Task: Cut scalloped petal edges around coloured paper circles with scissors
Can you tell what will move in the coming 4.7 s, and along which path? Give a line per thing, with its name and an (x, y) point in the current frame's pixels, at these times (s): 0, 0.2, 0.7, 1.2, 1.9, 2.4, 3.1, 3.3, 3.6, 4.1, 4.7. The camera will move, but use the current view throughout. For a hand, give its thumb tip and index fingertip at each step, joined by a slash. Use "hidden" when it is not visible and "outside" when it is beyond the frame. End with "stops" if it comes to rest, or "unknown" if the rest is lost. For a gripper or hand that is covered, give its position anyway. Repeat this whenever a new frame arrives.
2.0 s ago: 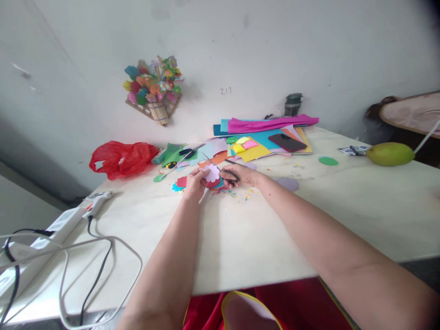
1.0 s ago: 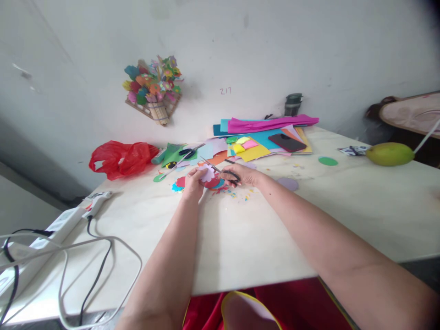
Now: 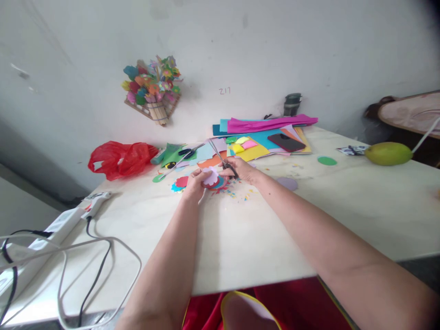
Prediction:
lilac scalloped paper flower: (211, 176) (213, 177) (214, 176) (213, 175) (203, 167) (204, 168) stops
right hand: (218, 175)/(220, 168) (218, 175)/(219, 167) (217, 173)/(220, 165) (218, 172)/(220, 163) (213, 176)/(216, 171) (218, 169)/(224, 176) stops

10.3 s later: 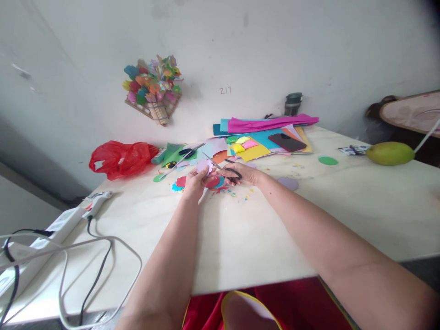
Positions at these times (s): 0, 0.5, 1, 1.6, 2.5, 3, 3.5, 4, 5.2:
lilac scalloped paper flower: (205, 167) (206, 167) (208, 168) (207, 168) (209, 169) (210, 169) (216, 174) (213, 169) (206, 168)
left hand: (210, 167)/(209, 167) (210, 168)/(209, 166) (211, 168)/(210, 168) (211, 168)/(209, 167) (213, 170)/(210, 172) (212, 170)/(208, 173) (221, 177)/(218, 177) (214, 170)/(212, 169) (209, 168)/(206, 166)
right hand: (218, 174)/(225, 179) (217, 174)/(224, 178) (217, 175)/(223, 178) (215, 174)/(222, 178) (217, 175)/(223, 178) (219, 173)/(224, 176) (220, 174)/(220, 165) (220, 173)/(221, 165) (217, 174)/(225, 180)

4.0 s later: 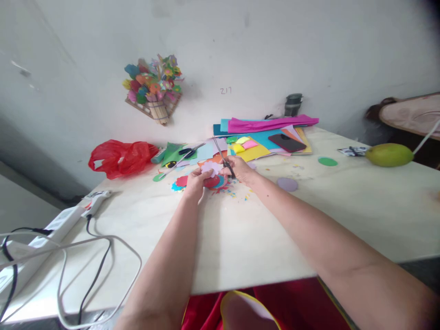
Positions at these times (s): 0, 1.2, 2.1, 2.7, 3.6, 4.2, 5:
black-handled scissors: (223, 160) (220, 170) stops
lilac scalloped paper flower: (212, 169) (205, 167) stops
left hand: (214, 170)/(212, 169) (209, 168)/(206, 166) stops
right hand: (220, 173)/(221, 165) (217, 174)/(224, 180) (217, 171)/(221, 179) stops

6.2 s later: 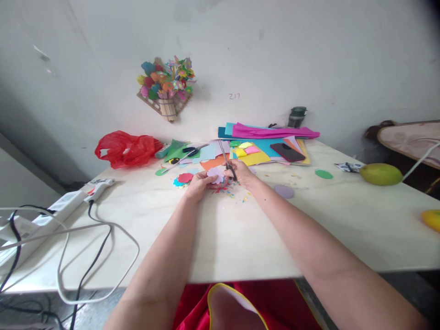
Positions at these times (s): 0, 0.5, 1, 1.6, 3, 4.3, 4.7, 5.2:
black-handled scissors: (227, 162) (224, 165) (220, 174) (219, 175) stops
lilac scalloped paper flower: (217, 173) (206, 169) (203, 167) (203, 171) (198, 171) (200, 171) stops
left hand: (219, 178)/(217, 177) (211, 171)/(210, 167) (206, 170)/(205, 168) (206, 172)/(204, 172) (202, 171)/(200, 172) (204, 173)/(202, 172) stops
right hand: (222, 173)/(223, 166) (219, 174)/(221, 171) (216, 178)/(222, 183) (215, 179)/(219, 183) (219, 179)/(223, 186) (215, 182)/(219, 188) stops

